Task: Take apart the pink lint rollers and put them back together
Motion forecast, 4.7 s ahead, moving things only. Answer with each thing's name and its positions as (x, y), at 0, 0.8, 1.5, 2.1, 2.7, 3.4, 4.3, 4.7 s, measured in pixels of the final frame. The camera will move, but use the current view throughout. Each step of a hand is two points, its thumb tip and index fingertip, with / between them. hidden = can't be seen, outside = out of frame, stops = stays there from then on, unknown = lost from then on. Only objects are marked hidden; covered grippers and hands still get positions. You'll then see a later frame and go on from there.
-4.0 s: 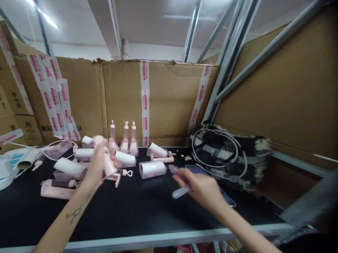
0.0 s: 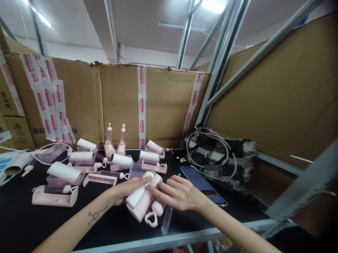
clear-handled screwdriver: (167, 218) (183, 191) (175, 197) (176, 199) (179, 199) (175, 174) (174, 179) (178, 178)
pink roller frame: (147, 199) (140, 196) (138, 199) (145, 200) (156, 197) (166, 203) stops
purple handle with heart loop: (157, 209) (157, 186) stops
white lint roll: (138, 192) (136, 184) (135, 186) (138, 189) (130, 169) (137, 168) stops
left hand: (149, 172)/(151, 180) (148, 180)/(144, 171) (148, 184)/(145, 172) (152, 184)/(148, 173) (139, 167)/(134, 159) (143, 169)/(141, 161) stops
right hand: (162, 193)/(152, 188) (156, 174)/(154, 181) (153, 180)/(145, 166) (154, 179)/(142, 170) (163, 177)/(160, 167) (154, 163)/(156, 166) (153, 167)/(157, 171) (155, 167)/(158, 170)

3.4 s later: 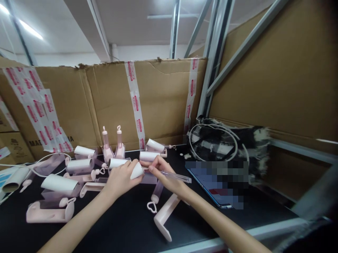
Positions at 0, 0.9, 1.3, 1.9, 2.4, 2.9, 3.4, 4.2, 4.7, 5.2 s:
clear-handled screwdriver: (174, 176) (174, 183) (178, 181) (174, 182) (180, 177) (180, 178) (176, 179) (184, 178) (184, 176) (177, 188)
white lint roll: (134, 172) (135, 173) (135, 173) (130, 169) (131, 162) (133, 164) (136, 165) (132, 163) (133, 161) (132, 166)
left hand: (140, 173)/(138, 165) (140, 174)/(138, 164) (140, 174)/(138, 164) (137, 169)/(133, 158) (125, 155)/(122, 151) (125, 157)/(127, 154) (126, 158)/(124, 155) (125, 156)/(124, 153) (124, 156)/(121, 153) (125, 159)/(121, 156)
right hand: (150, 166)/(154, 169) (150, 171)/(154, 174) (151, 170)/(156, 173) (151, 169)/(156, 172) (155, 163)/(159, 168) (156, 163)/(160, 169) (154, 164)/(158, 169) (158, 161)/(161, 167) (158, 161)/(161, 167) (153, 169)/(155, 172)

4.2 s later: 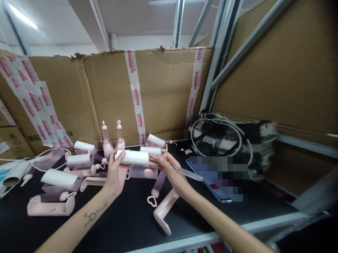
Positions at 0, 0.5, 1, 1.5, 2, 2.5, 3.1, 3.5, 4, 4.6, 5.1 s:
clear-handled screwdriver: (186, 173) (186, 171) (178, 183) (186, 174) (202, 224) (177, 199) (176, 182) (178, 181) (162, 163) (166, 168) (136, 140)
translucent purple cover: hidden hidden hidden hidden (149, 159) (149, 159) (149, 159) (149, 155) (149, 151) hidden hidden
pink roller frame: (165, 209) (165, 209) (165, 209) (165, 209) (166, 210) (155, 188) (159, 175) (161, 178) (152, 163) (151, 167) (159, 173)
purple handle with heart loop: (158, 186) (158, 186) (158, 186) (158, 186) (158, 186) hidden hidden hidden hidden hidden (145, 166)
white lint roll: (133, 157) (133, 155) (133, 161) (134, 155) (142, 171) (138, 167) (143, 161) (143, 157) (138, 152) (136, 149) (136, 149)
translucent purple cover: (142, 173) (142, 173) (142, 173) (142, 173) (142, 173) (145, 179) (148, 168) (148, 163) (141, 159) (134, 156) (134, 156)
left hand: (125, 150)/(124, 148) (125, 151)/(121, 148) (125, 153)/(121, 151) (130, 152)/(126, 147) (148, 177)/(148, 169) (154, 206)/(152, 176) (151, 180)/(150, 162) (156, 183)/(149, 153) (146, 168)/(147, 153) (150, 179)/(153, 165) (150, 181)/(160, 171)
right hand: (159, 156)/(163, 162) (159, 156)/(162, 162) (154, 164)/(156, 167) (162, 155)/(160, 153) (174, 214)/(168, 195) (164, 187)/(157, 170) (170, 172)/(160, 160) (166, 182)/(162, 153) (154, 167)/(158, 140) (157, 169)/(159, 143) (129, 140)/(132, 133)

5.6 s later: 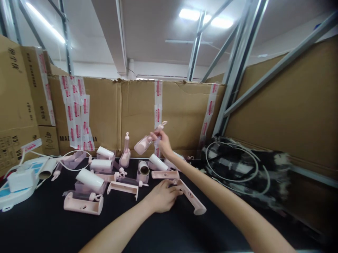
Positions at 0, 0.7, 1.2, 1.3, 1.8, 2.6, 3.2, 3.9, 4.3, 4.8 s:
clear-handled screwdriver: (158, 143) (213, 197) (208, 202) (203, 202) (197, 171) (275, 207) (214, 205) (202, 221) (202, 222) (205, 204)
pink roller frame: (143, 145) (199, 199) (188, 203) (182, 200) (178, 169) (163, 212) (160, 217) (165, 211) (171, 208) (173, 213)
purple handle with heart loop: (157, 131) (207, 176) (194, 177) (189, 177) (191, 153) (180, 211) stops
white lint roll: hidden (200, 207) (193, 211) (187, 207) (179, 175) (156, 202) (155, 203) (159, 200) (160, 201) (153, 182)
translucent purple cover: (144, 149) (201, 208) (193, 213) (188, 209) (175, 188) (182, 187) stops
left hand: (176, 199)/(181, 194) (171, 194)/(171, 189) (183, 212)/(176, 186) (185, 212)/(175, 185) (171, 196)/(167, 181) (177, 196)/(168, 183) (173, 198)/(166, 183) (174, 193)/(169, 182) (166, 179)/(162, 178) (161, 185)/(156, 176)
right hand: (151, 134)/(152, 135) (200, 179)/(207, 183) (193, 181)/(199, 183) (190, 180)/(194, 181) (189, 154)/(192, 158) (220, 181)/(209, 186) (181, 188)/(171, 177) (174, 194)/(168, 192) (178, 189)/(174, 186) (177, 186)/(183, 189)

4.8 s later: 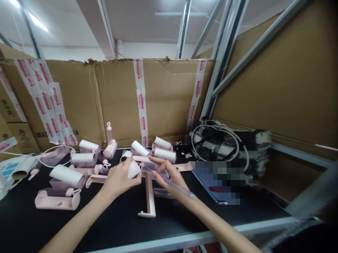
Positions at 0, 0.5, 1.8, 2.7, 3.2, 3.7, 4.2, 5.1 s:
clear-handled screwdriver: (178, 188) (178, 195) (192, 178) (197, 177) (183, 215) (164, 207) (171, 178) (216, 166)
pink roller frame: (149, 195) (149, 195) (149, 195) (149, 195) (149, 195) (132, 182) (140, 150) (97, 132)
purple handle with heart loop: (165, 193) (165, 193) (165, 193) (165, 193) (160, 191) (148, 181) (156, 156) (189, 143)
white lint roll: (132, 171) (136, 176) (150, 162) (151, 157) (154, 171) stops
left hand: (138, 173)/(135, 164) (142, 180)/(140, 168) (134, 156)/(135, 153) (138, 150)/(136, 148) (148, 169)/(140, 174) (140, 165)/(138, 163) (151, 143)/(149, 145) (113, 135)/(112, 133)
right hand: (153, 173)/(158, 176) (151, 179)/(158, 181) (168, 162)/(171, 168) (179, 158)/(175, 159) (164, 196)/(163, 188) (147, 186)/(146, 178) (156, 165)/(155, 158) (190, 152)/(185, 143)

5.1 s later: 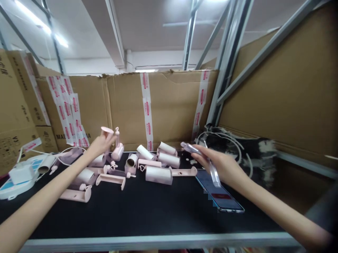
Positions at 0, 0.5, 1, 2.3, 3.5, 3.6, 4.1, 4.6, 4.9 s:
clear-handled screwdriver: (213, 171) (164, 191) (114, 142) (191, 175) (173, 188) (171, 191) (169, 201) (182, 168) (182, 177)
pink roller frame: (108, 136) (150, 198) (143, 180) (129, 172) hidden hidden hidden hidden hidden
purple handle with heart loop: (191, 149) (149, 179) hidden hidden hidden hidden hidden hidden hidden
pink roller frame: (118, 152) (118, 152) (116, 152) (160, 175) (138, 199) (138, 199) (148, 196) (161, 164) (171, 177)
purple handle with heart loop: (117, 137) (117, 137) (116, 136) (187, 155) (158, 195) stops
white lint roll: hidden hidden hidden (155, 170) (132, 185) (132, 185) (137, 187) (131, 170) (139, 171)
translucent purple cover: hidden hidden (115, 156) (148, 187) (148, 190) stops
left hand: (121, 139)/(120, 137) (147, 201)/(153, 191) (153, 189)/(159, 182) (155, 202)/(149, 166) (146, 180)/(143, 172) (147, 180)/(144, 171) (144, 170)/(143, 165) (139, 157)/(136, 157) (145, 173)/(142, 163)
right hand: (189, 157)/(185, 149) (154, 182)/(148, 174) (117, 140)/(122, 142) (171, 155)/(171, 157) (152, 179)/(154, 177) (152, 178)/(152, 178) (150, 181)/(141, 173) (171, 153)/(165, 150) (161, 165)/(155, 165)

